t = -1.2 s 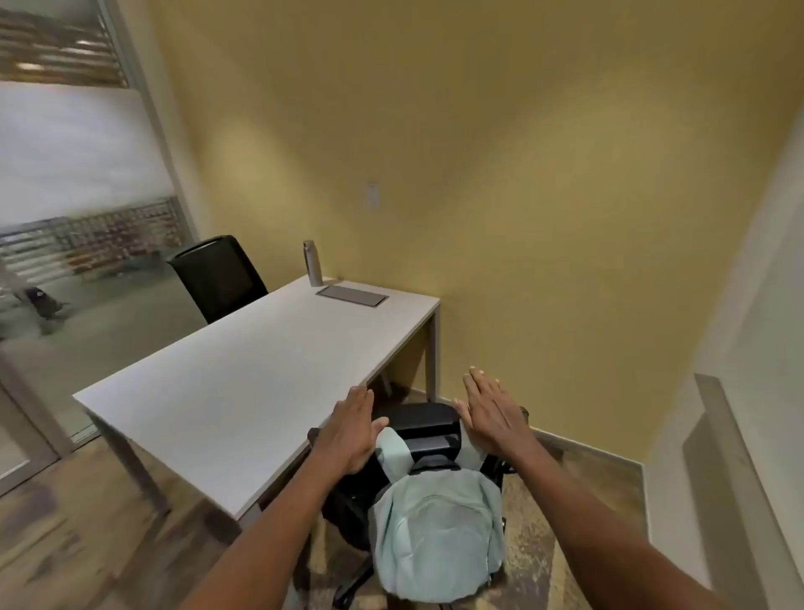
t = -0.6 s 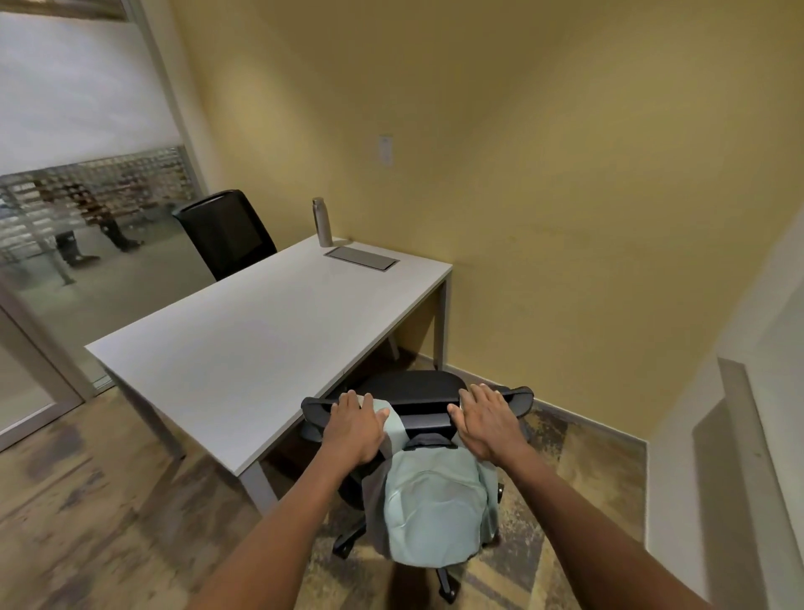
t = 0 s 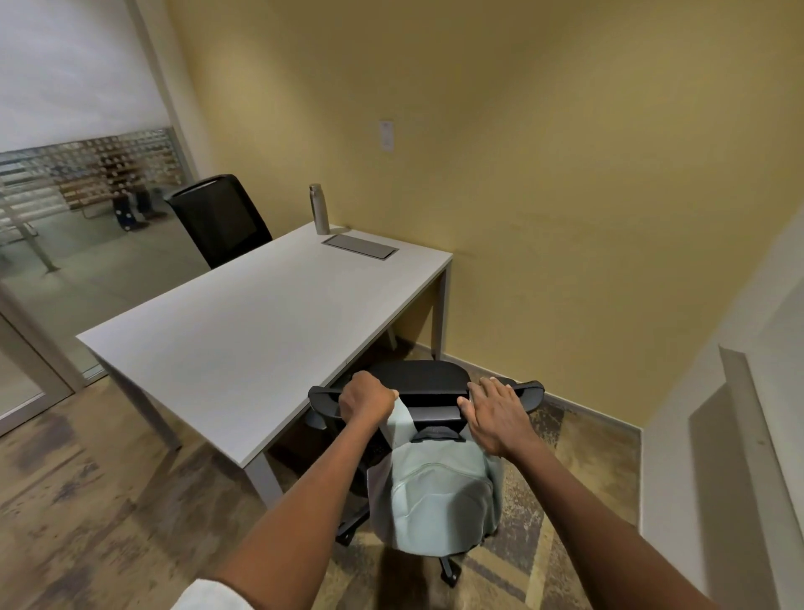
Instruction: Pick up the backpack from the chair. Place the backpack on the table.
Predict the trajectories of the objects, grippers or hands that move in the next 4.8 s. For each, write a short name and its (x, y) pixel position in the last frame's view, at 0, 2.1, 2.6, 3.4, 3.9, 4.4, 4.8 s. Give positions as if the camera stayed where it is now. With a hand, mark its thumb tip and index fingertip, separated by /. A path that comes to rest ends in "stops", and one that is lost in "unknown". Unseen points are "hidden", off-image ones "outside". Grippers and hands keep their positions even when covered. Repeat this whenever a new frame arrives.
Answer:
mint green and black backpack: (437, 493) (441, 528) (453, 527) (559, 554) (610, 547) (591, 536) (594, 503)
left hand: (395, 392)/(377, 394) (395, 434)/(399, 419) unknown
right hand: (463, 397)/(471, 390) (470, 433)/(508, 430) (506, 423)/(506, 438) (584, 414)/(591, 438) (664, 359)/(670, 391) (668, 360)/(719, 398) (660, 422)/(670, 409)

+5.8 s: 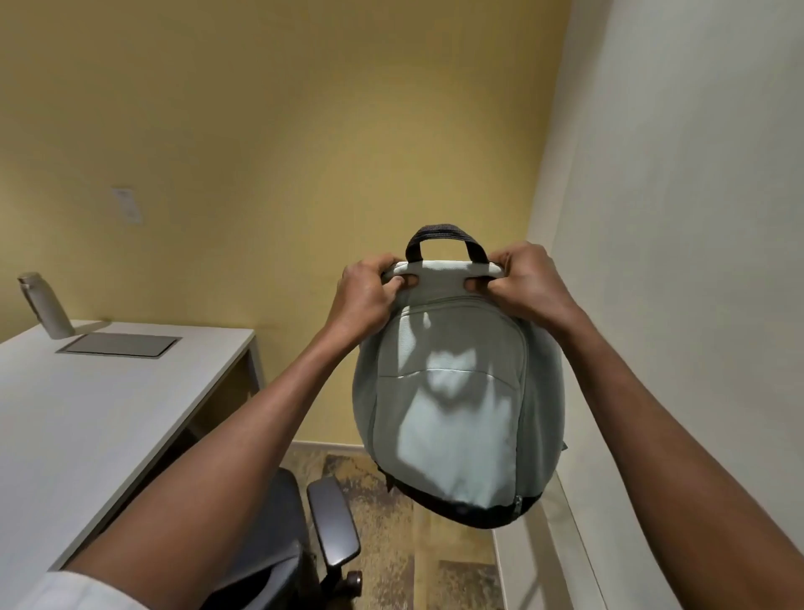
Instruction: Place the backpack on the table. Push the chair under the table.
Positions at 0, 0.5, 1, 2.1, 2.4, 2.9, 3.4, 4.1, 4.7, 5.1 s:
mint green and black backpack: (456, 390) (413, 301) (349, 278) (261, 250) (247, 253) (202, 265) (180, 291) (192, 294) stops
left hand: (408, 277)/(410, 272) (378, 210)/(383, 207) (316, 205)/(318, 203) (222, 199)/(221, 199) (207, 203)/(208, 204) (165, 219)/(150, 217) (125, 271)/(113, 298) (182, 295)/(157, 303) (199, 286)/(170, 293) (195, 291)/(168, 293)
right hand: (469, 285)/(471, 278) (421, 220)/(423, 216) (353, 214)/(353, 212) (252, 206)/(254, 208) (235, 214)/(240, 211) (189, 227)/(195, 226) (170, 237)/(174, 240) (186, 237)/(189, 242) (194, 278)/(184, 275) (203, 260)/(189, 250)

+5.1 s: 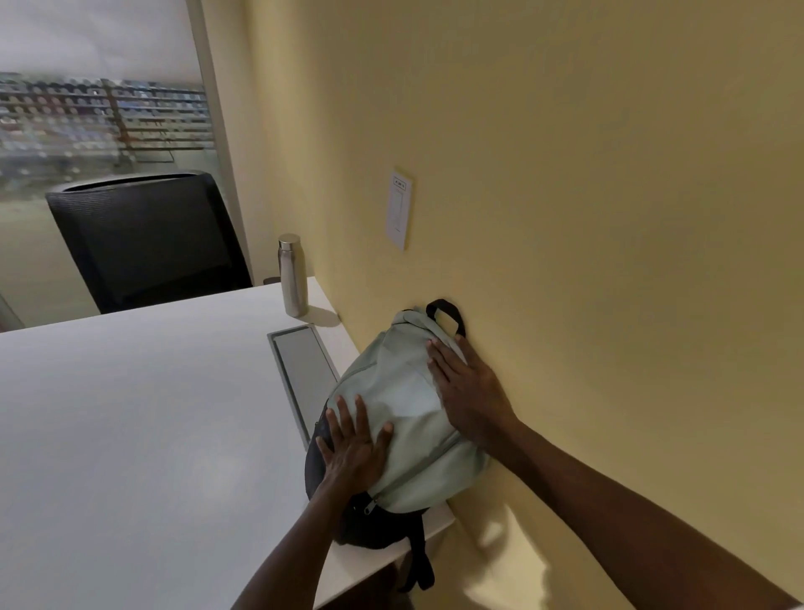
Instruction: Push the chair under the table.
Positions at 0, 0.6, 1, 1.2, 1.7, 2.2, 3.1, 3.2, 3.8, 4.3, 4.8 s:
left hand: (391, 426)/(357, 394) (366, 420)/(340, 385) (340, 435)/(306, 388) (344, 481)/(302, 420) (344, 608)/(282, 508) outside unknown
right hand: (437, 386)/(428, 348) (418, 389)/(431, 344) (441, 411)/(461, 363) (463, 431)/(484, 378) (496, 498)/(528, 422) outside unknown

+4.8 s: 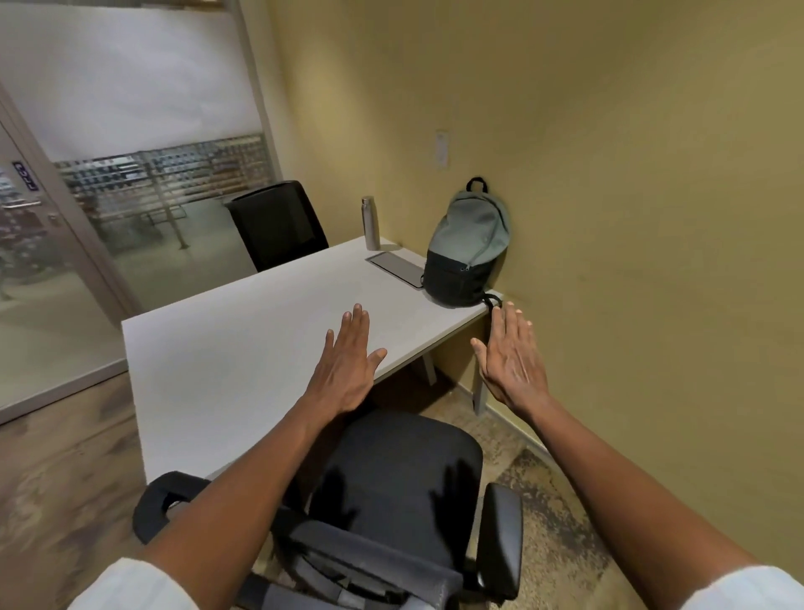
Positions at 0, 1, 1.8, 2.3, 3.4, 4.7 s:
black wheeled office chair: (377, 522) outside (245, 605) (260, 573) (371, 458) (371, 370)
left hand: (380, 349)/(364, 311) (212, 508)/(244, 491) (208, 566)/(235, 491) (242, 559)/(261, 483) (378, 430)/(346, 416) (379, 347)/(348, 356)
right hand: (479, 337)/(503, 310) (273, 545)/(332, 524) (278, 602)/(354, 523) (342, 567)/(410, 493) (449, 397)/(459, 371) (432, 325)/(436, 308)

